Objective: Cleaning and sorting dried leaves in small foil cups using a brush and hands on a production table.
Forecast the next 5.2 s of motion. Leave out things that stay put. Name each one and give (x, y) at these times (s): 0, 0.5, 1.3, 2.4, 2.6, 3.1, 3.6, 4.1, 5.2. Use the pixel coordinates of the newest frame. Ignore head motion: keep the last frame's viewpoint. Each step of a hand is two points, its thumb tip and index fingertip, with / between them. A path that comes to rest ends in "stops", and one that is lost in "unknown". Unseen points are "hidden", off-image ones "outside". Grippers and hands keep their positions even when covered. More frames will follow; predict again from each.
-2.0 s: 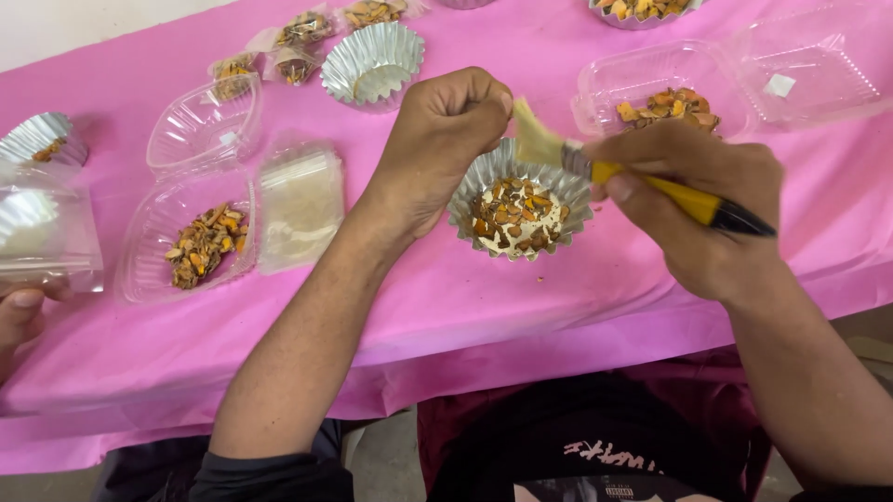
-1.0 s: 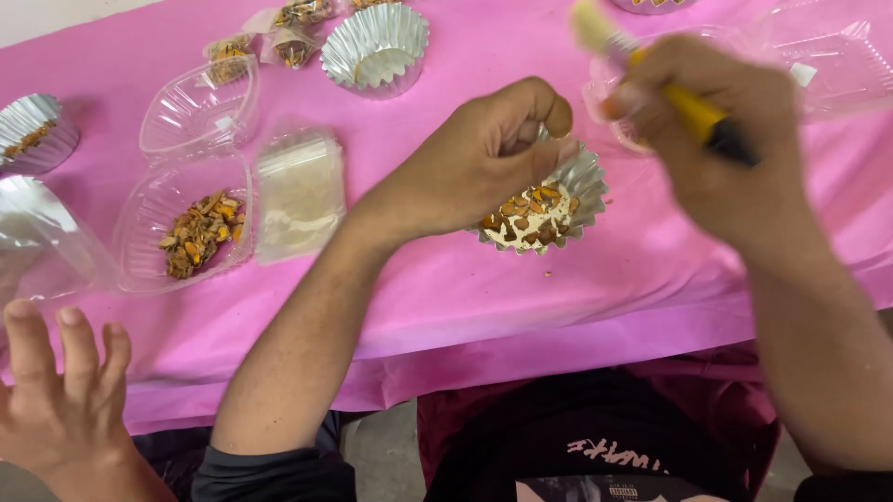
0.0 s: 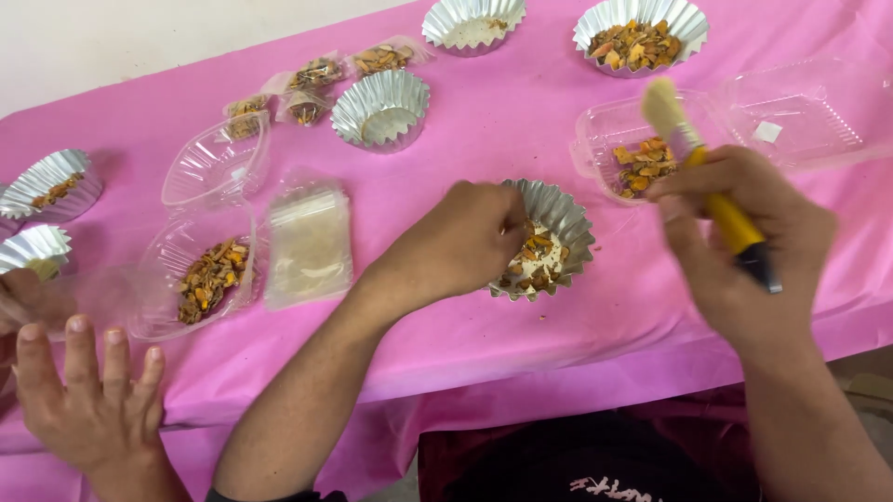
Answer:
yellow-handled paintbrush: (709, 188) (580, 201) (601, 209) (625, 228) (629, 239) (642, 237) (660, 232) (645, 214) (642, 183)
orange dried piece: hidden hidden hidden hidden hidden hidden hidden (564, 217) (508, 188)
left hand: (505, 232)/(514, 253) (526, 225)/(528, 240) (524, 221)/(540, 232) (514, 264)/(499, 224) (518, 269)/(499, 234) (518, 258)/(504, 254) (527, 273)/(551, 301) (562, 212)/(565, 246) (493, 198)/(517, 184)
right hand: (668, 202)/(661, 196) (535, 233)/(532, 213) (557, 227)/(551, 191) (589, 244)/(584, 234) (607, 249)/(590, 242) (619, 246)/(603, 236) (637, 239)/(624, 227) (596, 242)/(603, 206) (618, 180)/(620, 147)

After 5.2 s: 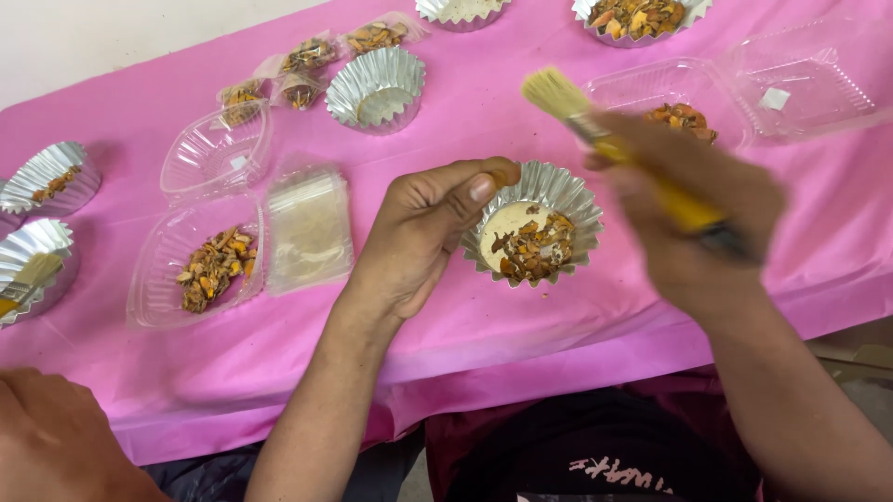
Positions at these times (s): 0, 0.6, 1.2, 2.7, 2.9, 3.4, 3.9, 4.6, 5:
yellow-handled paintbrush: (639, 167) (645, 203) (644, 224) (640, 219) (651, 234) (577, 169) (700, 107) (749, 148) (657, 229)
orange dried piece: (504, 176) (503, 149) (506, 160) (503, 176) (505, 176) (537, 169) hidden hidden hidden
left hand: (488, 186)/(513, 171) (501, 165)/(519, 149) (498, 165)/(518, 152) (498, 174)/(520, 181) (499, 175)/(519, 186) (531, 172)/(549, 197) (516, 253)/(527, 260) (520, 228)/(520, 242) (511, 184)/(507, 215)
right hand: (614, 165)/(616, 131) (670, 194)/(623, 182) (644, 198)/(613, 212) (615, 208)/(607, 185) (614, 220)/(599, 220) (537, 174)/(530, 161) (688, 114)/(659, 103) (723, 144)/(705, 136) (633, 225)/(646, 169)

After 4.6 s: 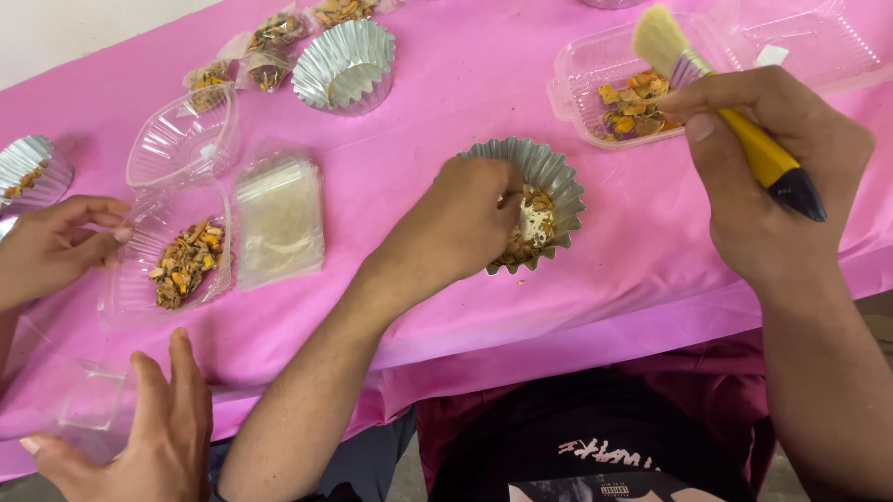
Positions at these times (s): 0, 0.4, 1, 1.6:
yellow-handled paintbrush: (728, 114) (621, 210) (584, 238) (574, 247)
left hand: (491, 210)/(489, 225) (475, 163)/(469, 197) (464, 161)/(476, 178) (461, 157)/(475, 166)
right hand: (701, 111)/(681, 102) (596, 207)/(608, 143) (555, 223)/(543, 209) (542, 237)/(527, 220)

